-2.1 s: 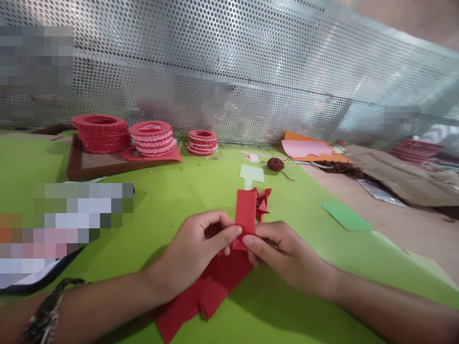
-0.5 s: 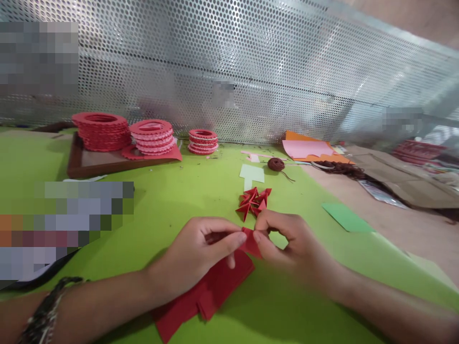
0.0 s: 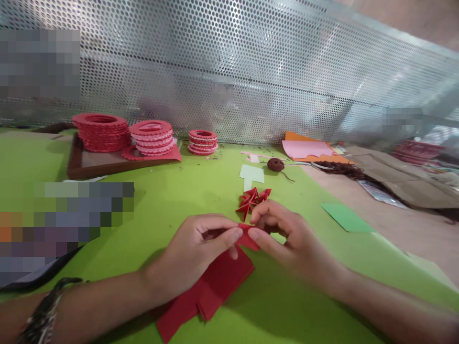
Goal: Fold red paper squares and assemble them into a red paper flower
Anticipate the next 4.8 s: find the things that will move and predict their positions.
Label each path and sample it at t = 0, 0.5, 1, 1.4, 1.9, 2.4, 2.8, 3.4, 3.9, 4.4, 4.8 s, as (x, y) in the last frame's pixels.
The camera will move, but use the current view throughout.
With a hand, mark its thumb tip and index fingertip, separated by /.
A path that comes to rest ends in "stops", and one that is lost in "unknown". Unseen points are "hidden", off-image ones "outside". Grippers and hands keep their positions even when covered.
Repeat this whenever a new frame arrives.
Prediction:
red paper square for folding: (247, 237) (250, 226) (252, 238) (250, 242) (253, 247) (260, 249) (245, 248) (238, 228) (237, 224) (238, 219) (243, 227)
left hand: (245, 231)/(250, 251) (241, 228)/(243, 250) (248, 237)/(246, 242) (243, 233)/(236, 255) (254, 247)/(254, 271) (258, 257)/(260, 254) (247, 232)/(237, 237) (248, 234)/(241, 231) (245, 234)/(239, 231) (243, 227)/(238, 214) (246, 237)/(243, 212)
right hand: (248, 231)/(255, 238) (257, 211)/(268, 247) (257, 223)/(264, 246) (253, 230)/(264, 252) (258, 240)/(255, 259) (249, 255)/(241, 235) (267, 247)/(255, 257) (250, 230)/(254, 240) (246, 234)/(253, 245) (243, 236)/(247, 238) (240, 235)/(245, 234)

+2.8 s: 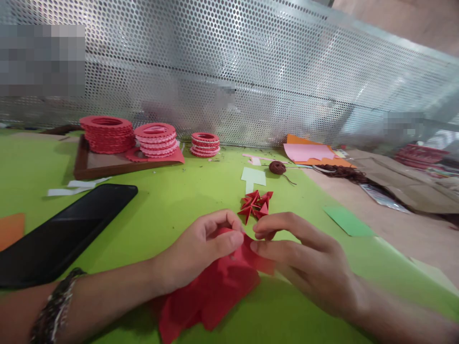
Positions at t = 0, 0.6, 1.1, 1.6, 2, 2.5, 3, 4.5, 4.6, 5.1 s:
red paper square for folding: (247, 249) (240, 229) (239, 226) (240, 221) (245, 229) (250, 234) (244, 239) (242, 242) (240, 242) (243, 232)
left hand: (249, 233)/(239, 238) (250, 236)/(243, 232) (247, 236)/(242, 233) (245, 229)/(240, 216) (248, 238)/(245, 213) (245, 231)/(246, 247) (245, 226)/(247, 239) (240, 222)/(237, 242) (240, 220)/(238, 235) (251, 242)/(240, 264)
right hand: (269, 248)/(257, 258) (252, 232)/(256, 242) (248, 236)/(255, 246) (245, 237)/(250, 240) (242, 236)/(247, 236) (260, 228)/(260, 224) (261, 242)/(257, 260) (241, 257)/(240, 234) (245, 258)/(240, 244) (248, 228)/(254, 237)

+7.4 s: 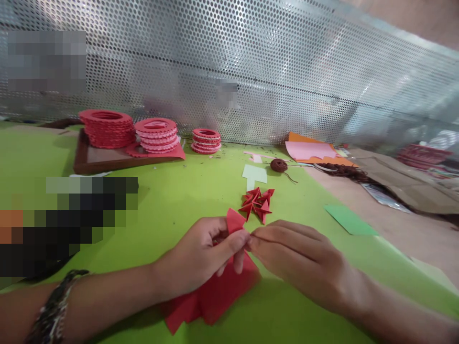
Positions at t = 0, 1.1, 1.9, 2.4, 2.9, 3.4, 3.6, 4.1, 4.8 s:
red paper square for folding: (237, 226) (240, 250) (249, 244) (244, 244) (244, 244) (250, 235) (249, 235) (248, 242) (247, 239)
left hand: (249, 235)/(242, 260) (237, 261)/(224, 272) (252, 240)/(237, 256) (253, 251)/(239, 263) (255, 246)/(237, 261) (249, 231)/(244, 262) (249, 241)/(252, 266) (254, 249)/(243, 273) (250, 253)/(249, 282)
right hand: (267, 258)/(253, 260) (250, 250)/(250, 240) (263, 258)/(264, 245) (254, 263)/(260, 262) (260, 265)/(253, 272) (261, 243)/(260, 253) (260, 231)/(261, 236) (262, 271)/(255, 275) (248, 241)/(244, 230)

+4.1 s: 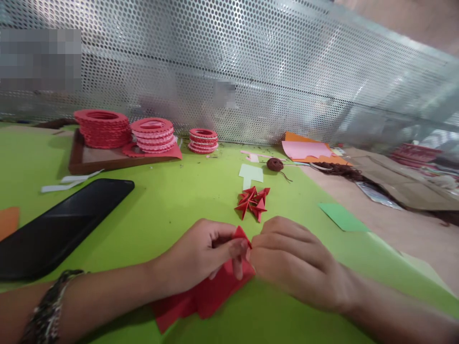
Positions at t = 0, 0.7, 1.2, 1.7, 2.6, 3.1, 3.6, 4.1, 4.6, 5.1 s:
red paper square for folding: hidden hidden hidden hidden hidden (221, 276) (254, 226) (241, 226) (246, 234) (248, 237)
stack of red paper squares: (204, 292) (204, 292) (204, 292) (204, 292) (210, 269) (214, 268) (220, 266) (222, 274) stops
left hand: (249, 246)/(238, 269) (245, 250)/(243, 277) (243, 242)/(241, 279) (245, 240)/(243, 274) (188, 284)/(204, 238) unknown
right hand: (255, 266)/(248, 270) (243, 238)/(239, 227) (245, 239)/(249, 246) (246, 234)/(250, 244) (235, 287)/(223, 271) (234, 276)/(232, 281) (255, 217)/(259, 233) (256, 231)/(254, 234) (245, 264)/(240, 239) (243, 233)/(247, 231)

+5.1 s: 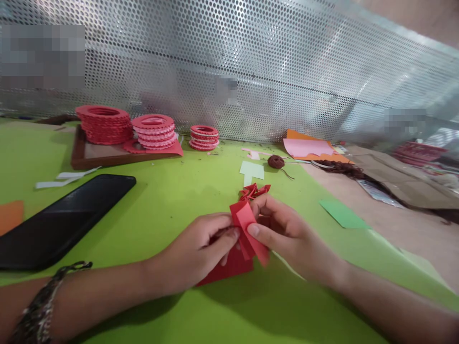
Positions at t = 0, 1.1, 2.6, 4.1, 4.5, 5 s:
red paper square for folding: (249, 232) (249, 241) (252, 240) (243, 223) (245, 227) (248, 232)
left hand: (240, 232)/(241, 251) (244, 235)/(241, 261) (243, 233)/(237, 255) (240, 221)/(235, 242) (242, 226)/(239, 243) (242, 234)/(236, 251)
right hand: (244, 227)/(248, 226) (244, 219)/(254, 232) (244, 217)/(259, 233) (242, 220)/(254, 249) (244, 215)/(257, 244) (244, 215)/(260, 234)

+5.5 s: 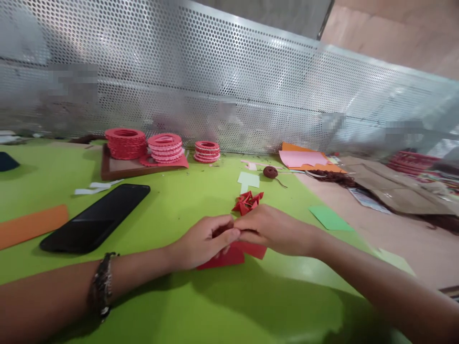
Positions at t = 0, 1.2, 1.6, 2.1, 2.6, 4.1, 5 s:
red paper square for folding: (250, 247) (249, 250) (245, 241) (247, 239) (243, 232) (250, 248) (242, 234)
left hand: (239, 230)/(232, 242) (238, 233)/(236, 242) (244, 236)/(253, 248) (241, 234)/(243, 256) (236, 228)/(247, 240) (249, 242)/(256, 259) (241, 237)/(236, 233)
right hand: (232, 234)/(249, 247) (249, 246)/(253, 256) (242, 236)/(255, 244) (239, 243)/(253, 246) (246, 230)/(245, 226) (250, 232)/(250, 247) (257, 240)/(246, 241)

